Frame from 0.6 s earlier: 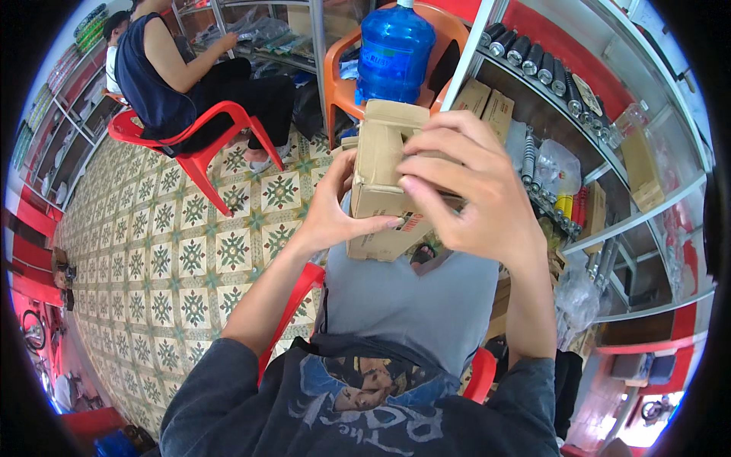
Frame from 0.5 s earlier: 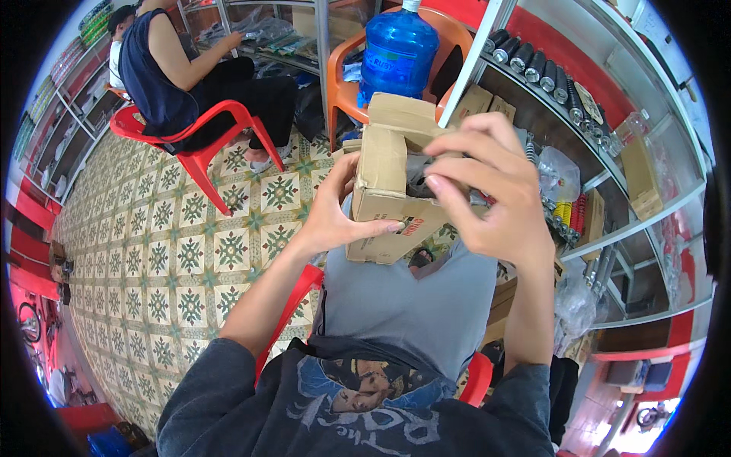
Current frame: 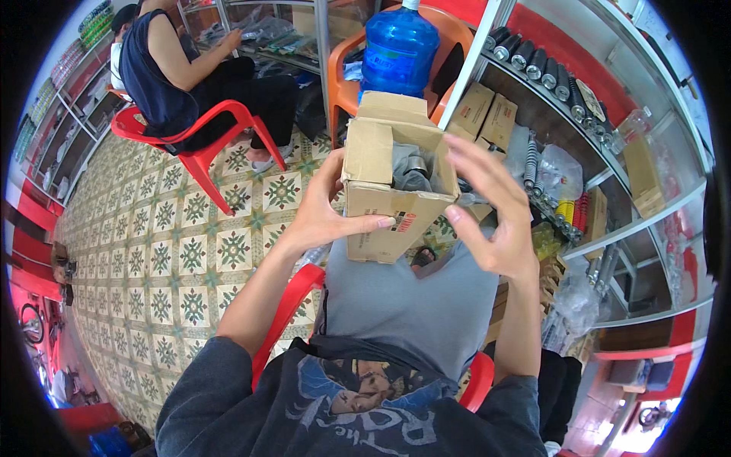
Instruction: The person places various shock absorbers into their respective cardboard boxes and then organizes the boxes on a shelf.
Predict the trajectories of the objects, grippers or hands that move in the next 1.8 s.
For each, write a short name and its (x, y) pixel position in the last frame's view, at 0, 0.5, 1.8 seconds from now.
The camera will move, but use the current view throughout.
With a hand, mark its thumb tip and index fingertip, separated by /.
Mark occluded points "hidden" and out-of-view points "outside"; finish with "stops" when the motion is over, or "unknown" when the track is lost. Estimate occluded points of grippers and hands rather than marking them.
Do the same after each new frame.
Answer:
left hand: (388, 222)/(365, 150) (404, 216)/(415, 167) (413, 229)/(389, 178)
right hand: (454, 208)/(448, 170) (445, 213)/(444, 189) (444, 197)/(428, 170)

